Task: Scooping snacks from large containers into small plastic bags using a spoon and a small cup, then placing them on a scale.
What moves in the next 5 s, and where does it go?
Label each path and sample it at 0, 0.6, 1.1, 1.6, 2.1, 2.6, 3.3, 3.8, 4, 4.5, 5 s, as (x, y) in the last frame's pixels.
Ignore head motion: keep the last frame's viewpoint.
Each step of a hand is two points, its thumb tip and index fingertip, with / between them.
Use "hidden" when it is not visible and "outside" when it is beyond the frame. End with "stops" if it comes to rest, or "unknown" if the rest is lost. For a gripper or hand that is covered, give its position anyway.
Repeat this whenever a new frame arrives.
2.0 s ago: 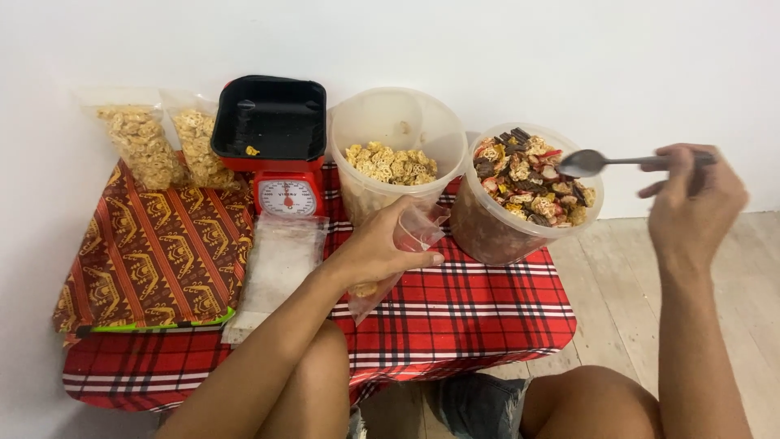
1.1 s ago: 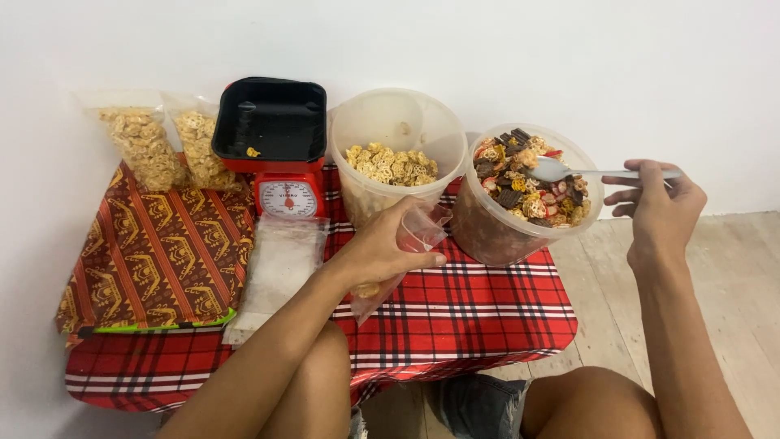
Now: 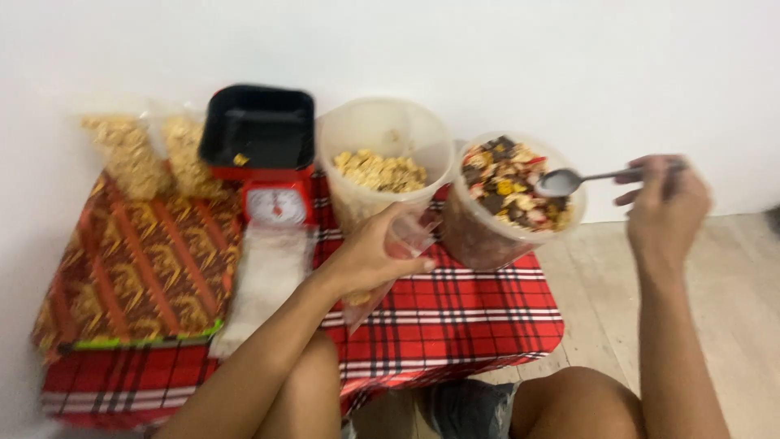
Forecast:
metal spoon: (597, 177) (563, 193) (559, 191) (583, 198) (541, 202) (464, 210) (441, 235) (442, 230) (445, 227) (459, 216) (577, 182)
pale round snack piece: hidden (521, 221) (521, 221) (521, 221) (502, 212) (416, 240) hidden hidden hidden hidden hidden
left hand: (436, 265)/(427, 215) (436, 265)/(427, 215) (436, 266)/(427, 217) (436, 268)/(430, 215) (439, 271)/(431, 219) (439, 275)/(428, 218) (441, 278)/(433, 224) (443, 281)/(443, 223) (442, 285)/(444, 229) (437, 275)/(433, 219) (436, 264)/(430, 218)
right hand: (658, 156)/(634, 167) (617, 169)/(596, 184) (610, 165)/(592, 178) (640, 166)/(618, 187) (591, 176)/(573, 190) (503, 187)/(490, 194) (444, 230)/(444, 227) (446, 238)/(441, 246) (442, 247)/(436, 255) (517, 198)/(503, 207) (644, 160)/(623, 160)

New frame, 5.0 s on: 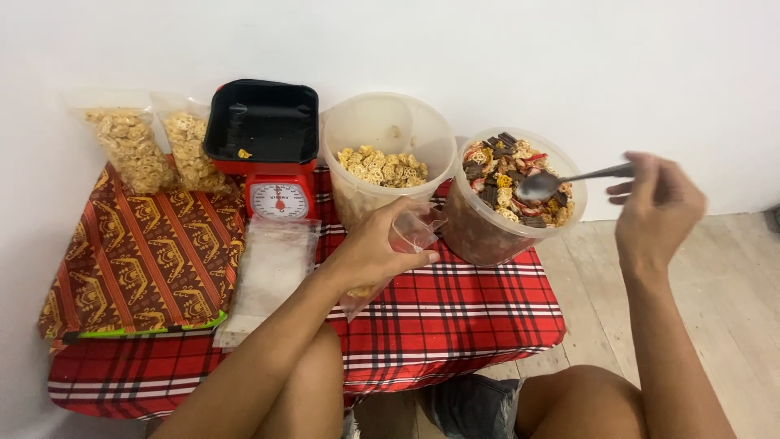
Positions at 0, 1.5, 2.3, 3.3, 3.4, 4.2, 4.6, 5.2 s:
metal spoon: (578, 177) (458, 198) (483, 193) hidden hidden (370, 260) (384, 243) (437, 228)
small open clear plastic bag: (385, 260) (391, 264) (383, 253) (308, 233) (308, 233) (314, 234) stops
round beige lattice snack piece: hidden (395, 196) hidden (342, 244) (342, 244) (332, 263) (336, 244) (350, 257)
left hand: (438, 256)/(433, 211) (434, 270)/(427, 248) (433, 257)/(422, 214) (352, 201)/(324, 169) (351, 200)/(323, 167) (353, 201)/(328, 168) (347, 196)/(317, 165) (356, 203)/(327, 167)
right hand: (644, 155)/(623, 155) (511, 181)/(491, 187) (544, 173)/(522, 179) (390, 246)/(381, 250) (387, 246)/(380, 249) (393, 249)/(384, 250) (414, 233)/(402, 237) (484, 213)/(465, 217)

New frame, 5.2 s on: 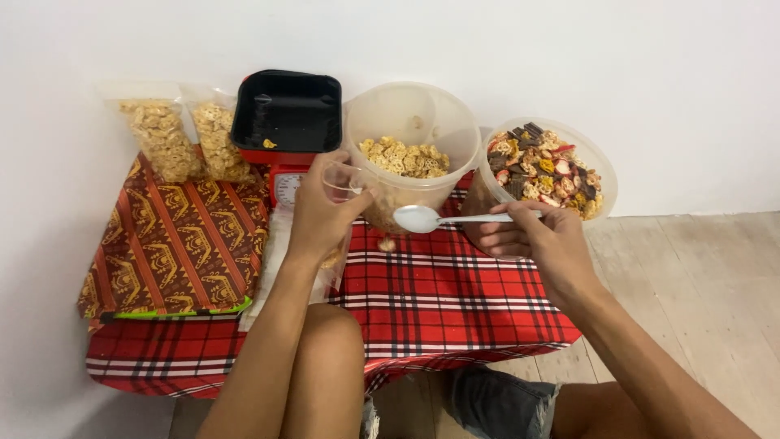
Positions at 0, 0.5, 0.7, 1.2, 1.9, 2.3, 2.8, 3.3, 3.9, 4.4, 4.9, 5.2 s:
metal spoon: (461, 219) (430, 241) (415, 245) (378, 265) (381, 277) (377, 283) (394, 286) (378, 312) (365, 294) (407, 239) (449, 196) (432, 207)
small open clear plastic bag: (338, 222) (341, 225) (342, 226) (341, 220) (340, 221) (340, 220) (326, 219) (310, 221) (288, 225) (294, 234) (328, 254) (346, 256)
round beige lattice snack piece: (386, 245) (386, 245) (386, 245) (360, 267) (336, 288) (339, 303) (332, 322) (332, 322) (334, 320) (362, 260) (390, 211) (371, 223)
left hand: (379, 193)/(351, 157) (386, 196)/(361, 160) (385, 195)/(359, 159) (382, 191)/(355, 158) (383, 188)/(354, 156) (382, 187)/(353, 153) (368, 194)/(337, 149) (368, 214)/(351, 148) (330, 230)/(319, 163) (331, 232)/(324, 172) (359, 271)/(352, 204) (381, 270)/(372, 206)
right hand: (510, 205)/(489, 209) (446, 244)/(436, 244) (433, 243)/(423, 244) (403, 255)/(391, 256) (405, 267)/(393, 268) (409, 267)/(399, 273) (421, 267)/(410, 272) (403, 283)/(394, 288) (388, 265)/(380, 272) (450, 211)/(437, 217) (500, 161)/(482, 173) (478, 174)/(461, 188)

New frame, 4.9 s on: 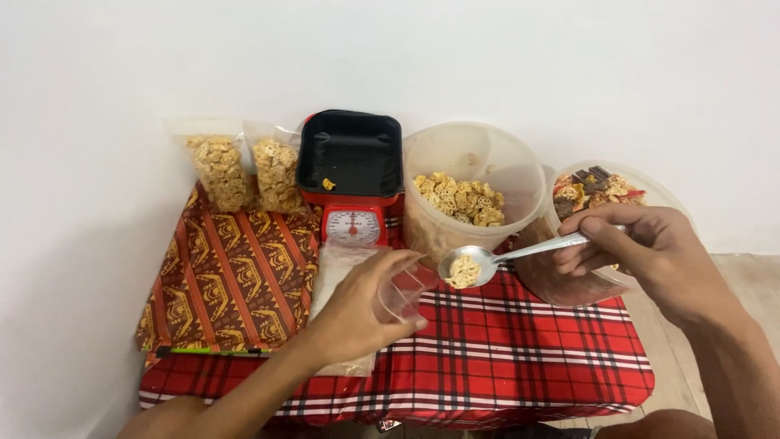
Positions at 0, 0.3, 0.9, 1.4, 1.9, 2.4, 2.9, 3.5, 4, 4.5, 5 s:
metal spoon: (522, 252) (506, 266) (469, 293) (496, 328) (477, 314) (489, 293) (615, 225) (643, 223) (664, 225) (649, 240) (637, 234)
small open clear plastic bag: (391, 307) (411, 312) (412, 317) (405, 343) (427, 323) (442, 313) (457, 287) (449, 302) (448, 305) (465, 291) (464, 297)
round beige lattice snack piece: (463, 271) (445, 284) hidden hidden hidden hidden hidden hidden hidden hidden hidden
dark brown square snack piece: hidden hidden hidden hidden hidden hidden hidden (598, 242) (598, 242) (598, 242) (574, 229)
left hand: (425, 329)/(415, 254) (449, 330)/(438, 259) (450, 336)/(444, 259) (453, 373)/(452, 291) (471, 347)/(464, 266) (481, 330)/(475, 264) (495, 312)/(477, 243) (490, 322)/(465, 254) (485, 319)/(466, 254) (506, 313)/(467, 237) (502, 315)/(467, 246)
right hand: (583, 222)/(559, 231) (560, 237)/(537, 248) (516, 295)/(488, 279) (572, 345)/(544, 310) (510, 309)/(503, 290) (506, 295)/(496, 280) (744, 215)/(696, 222) (710, 212)/(678, 214) (722, 214)/(694, 219) (710, 224)/(681, 229) (699, 221)/(676, 223)

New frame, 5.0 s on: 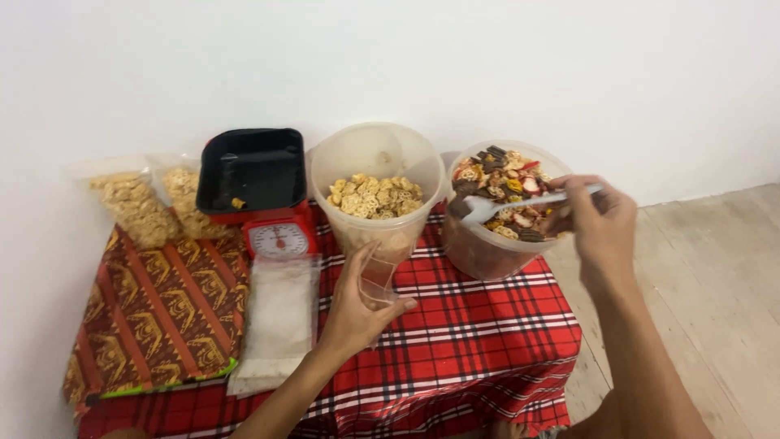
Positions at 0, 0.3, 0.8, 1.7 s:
metal spoon: (522, 204) (452, 241) (534, 192) (556, 209)
dark brown square snack piece: (459, 209) (394, 259) hidden hidden
left hand: (414, 300)/(376, 241) (416, 310)/(378, 248) (408, 302)/(369, 240) (391, 300)/(363, 245)
right hand: (567, 183)/(550, 188) (491, 216)/(476, 214) (592, 184)/(574, 183) (602, 188)/(583, 199)

